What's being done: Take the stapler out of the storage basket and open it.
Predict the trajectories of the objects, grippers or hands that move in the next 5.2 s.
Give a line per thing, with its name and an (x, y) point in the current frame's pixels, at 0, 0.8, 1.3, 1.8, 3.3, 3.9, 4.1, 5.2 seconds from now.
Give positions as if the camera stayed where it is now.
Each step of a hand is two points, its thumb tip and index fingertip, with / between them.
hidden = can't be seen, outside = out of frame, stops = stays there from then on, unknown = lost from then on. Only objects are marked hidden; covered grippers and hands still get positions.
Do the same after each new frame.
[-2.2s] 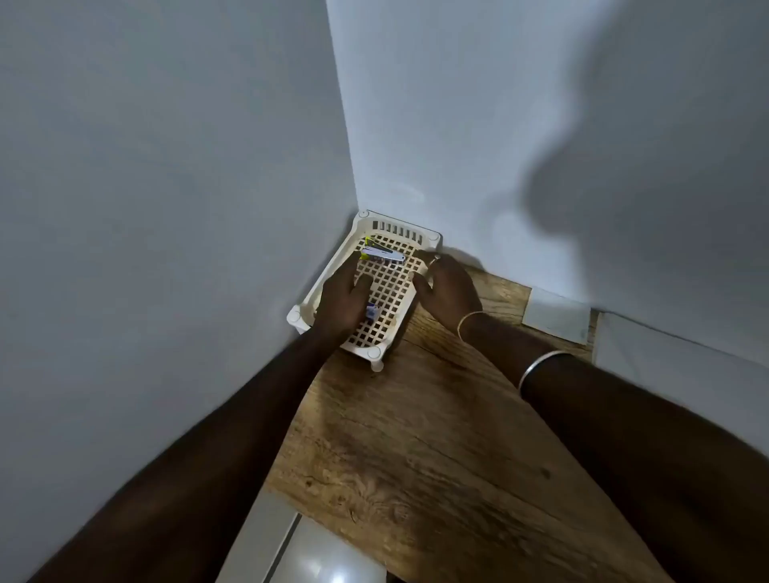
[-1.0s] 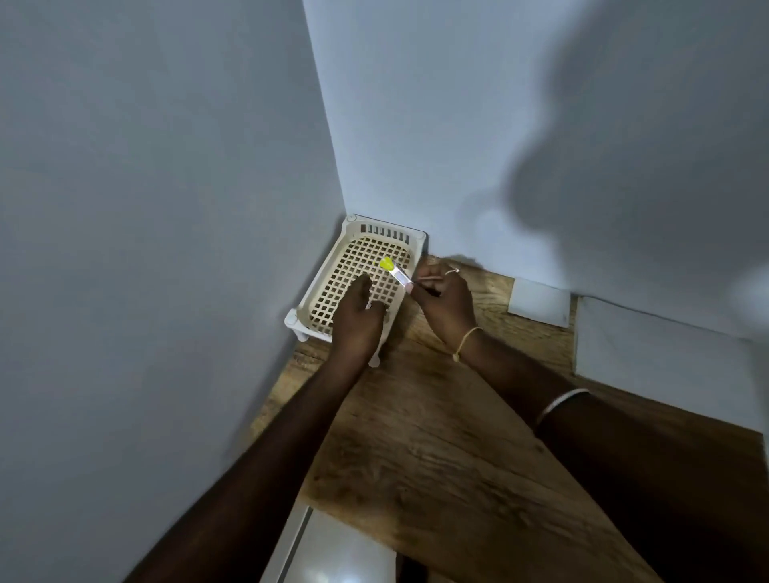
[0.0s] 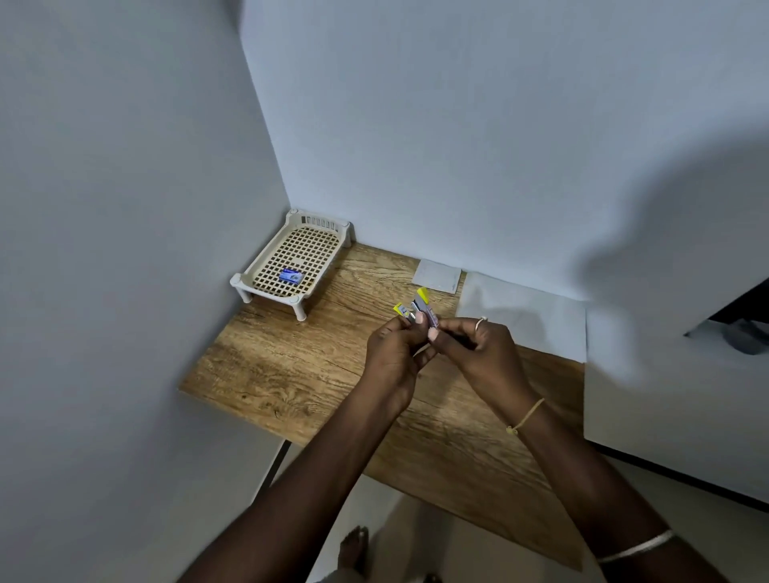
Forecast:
yellow and metal stapler: (418, 313) (425, 312) (417, 307) (418, 306) (406, 304) (405, 302) (406, 299) (423, 390)
left hand: (430, 321)/(435, 316) (399, 289)/(411, 284) (395, 275)/(407, 273) (399, 268)/(411, 269) (387, 265)/(398, 270) (383, 265)/(393, 267) (388, 271)/(395, 270) (396, 385)/(389, 368)
right hand: (430, 332)/(427, 325) (424, 326)/(436, 314) (470, 285)/(454, 281) (421, 273)/(389, 255) (424, 296)/(415, 292) (411, 286)/(416, 271) (406, 322)/(420, 320) (440, 406)/(445, 398)

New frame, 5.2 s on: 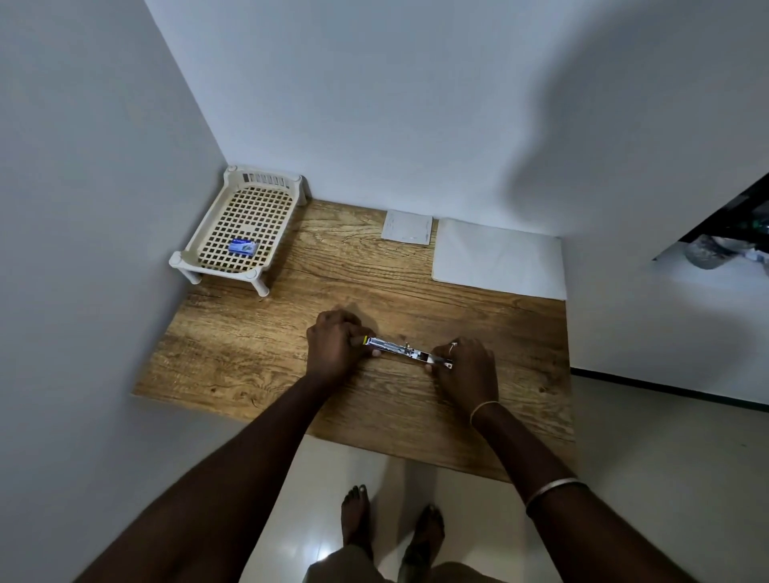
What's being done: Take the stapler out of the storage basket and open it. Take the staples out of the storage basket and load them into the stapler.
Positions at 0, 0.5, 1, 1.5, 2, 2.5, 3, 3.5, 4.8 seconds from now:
yellow and metal stapler: (408, 351) (409, 352) (392, 348) stops
small blue staple box: (242, 246) (242, 246) (242, 246) (242, 246) (237, 243) (246, 237) (315, 267) (363, 289) (358, 286)
left hand: (380, 352)/(370, 335) (379, 351)/(374, 334) (354, 350)/(346, 320) (227, 269)/(227, 247) (218, 249)/(227, 240) (219, 252)/(226, 229) (312, 278)/(303, 260) (361, 294)/(345, 282) (354, 290)/(347, 267)
right hand: (429, 366)/(432, 357) (425, 371)/(431, 358) (426, 338)/(433, 336) (294, 264)/(296, 251) (249, 244)/(252, 230) (258, 246)/(258, 224) (319, 280)/(330, 250) (367, 306)/(389, 272) (387, 310)/(385, 288)

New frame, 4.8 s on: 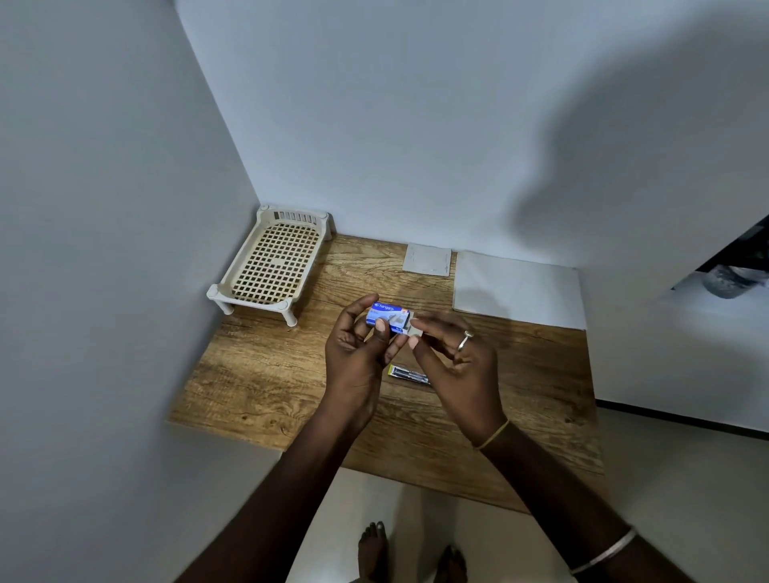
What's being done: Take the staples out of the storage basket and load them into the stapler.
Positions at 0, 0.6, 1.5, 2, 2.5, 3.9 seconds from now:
small blue staple box: (389, 317) (391, 323) (385, 324) (381, 324) (385, 326) (389, 338)
left hand: (386, 321)/(380, 299) (388, 327)/(379, 305) (383, 329)/(372, 302) (378, 326)/(370, 305) (384, 329)/(373, 305) (388, 341)/(379, 320)
right hand: (417, 340)/(416, 319) (424, 327)/(415, 323) (406, 337)/(408, 328) (402, 340)/(405, 329) (411, 342)/(408, 329) (412, 348)/(412, 344)

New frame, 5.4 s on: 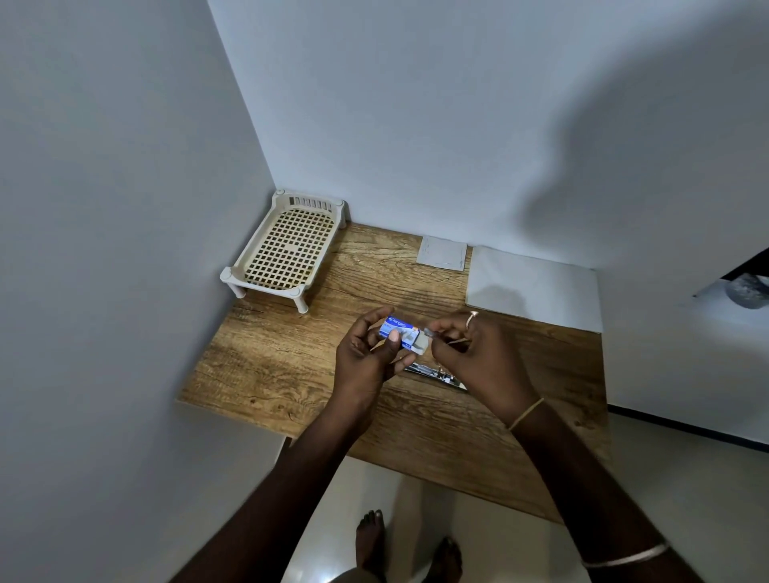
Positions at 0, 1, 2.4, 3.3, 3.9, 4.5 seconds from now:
small blue staple box: (402, 334) (398, 330) (408, 342) (412, 348) (410, 344) (420, 343)
strip of metal staples: hidden (427, 338) (431, 349) (445, 332) hidden hidden
left hand: (400, 332)/(396, 312) (412, 335)/(404, 317) (420, 347)/(412, 328) (421, 347)/(416, 333) (414, 347)/(405, 327) (419, 349)/(407, 335)
right hand: (435, 342)/(427, 330) (439, 345)/(434, 327) (436, 353)/(431, 333) (445, 340)/(461, 320) (444, 368)/(429, 347) (446, 377)/(430, 353)

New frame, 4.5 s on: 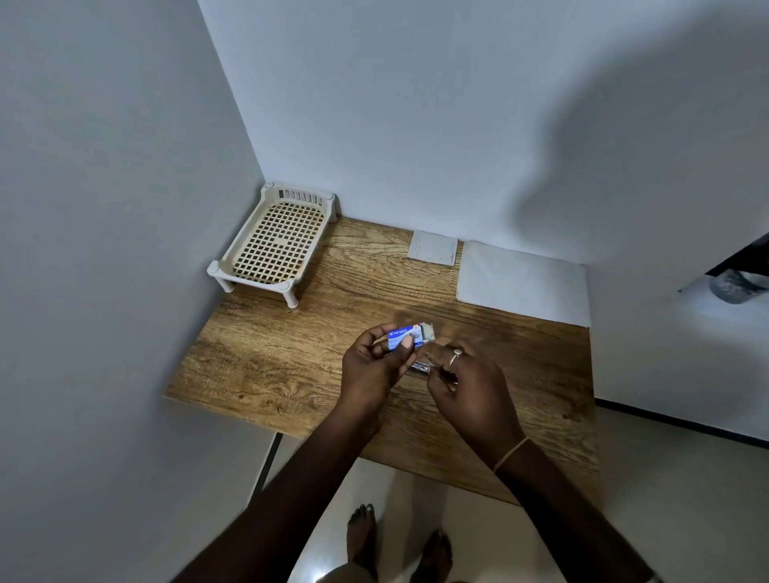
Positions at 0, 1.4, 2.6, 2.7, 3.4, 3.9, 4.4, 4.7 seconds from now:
small blue staple box: (410, 337) (407, 412) (412, 412) (412, 415) (408, 412) stops
left hand: (409, 342)/(397, 329) (408, 434)/(408, 391) (415, 420)/(427, 396) (416, 419)/(427, 402) (411, 421)/(420, 390) (412, 421)/(421, 394) (412, 416)/(419, 390) (417, 372)/(418, 371)
right hand: (435, 370)/(419, 347) (427, 431)/(420, 417) (420, 428)/(415, 415) (420, 426)/(417, 418) (432, 430)/(421, 412) (432, 428)/(420, 416) (437, 404)/(429, 390) (423, 373)/(414, 366)

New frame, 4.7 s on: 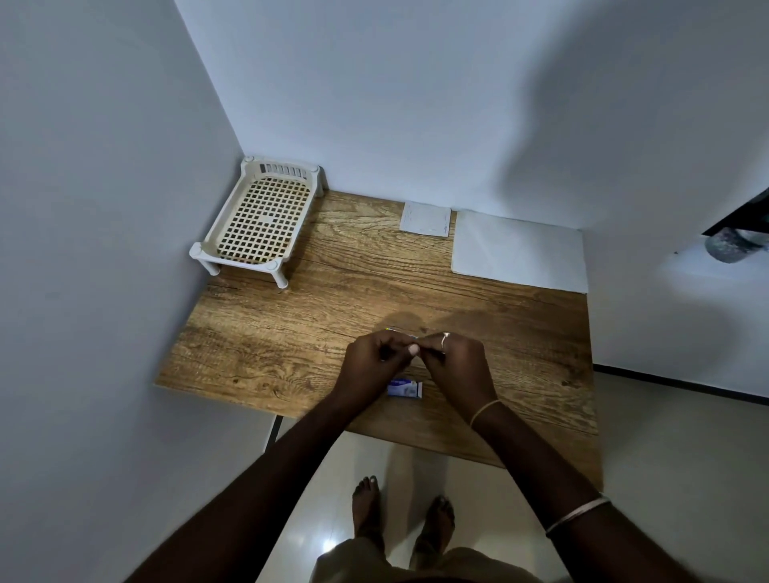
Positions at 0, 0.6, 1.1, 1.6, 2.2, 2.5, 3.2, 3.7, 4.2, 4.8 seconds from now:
strip of metal staples: hidden (412, 321) (409, 336) (410, 338) (409, 337) (408, 337) (405, 337) (407, 337) (405, 337) hidden
left hand: (415, 348)/(416, 346) (408, 319)/(404, 317) (405, 338)/(410, 327) (403, 339)/(408, 326) (404, 336)/(409, 326) (406, 338)/(408, 326) (398, 338)/(402, 325) (399, 340)/(401, 327) stops
right hand: (421, 348)/(412, 341) (413, 323)/(413, 313) (417, 337)/(411, 317) (421, 334)/(411, 318) (418, 337)/(413, 314) (415, 339)/(411, 315) (420, 340)/(416, 343) (421, 341)/(421, 342) (421, 338)/(419, 338) (415, 340)/(408, 329)

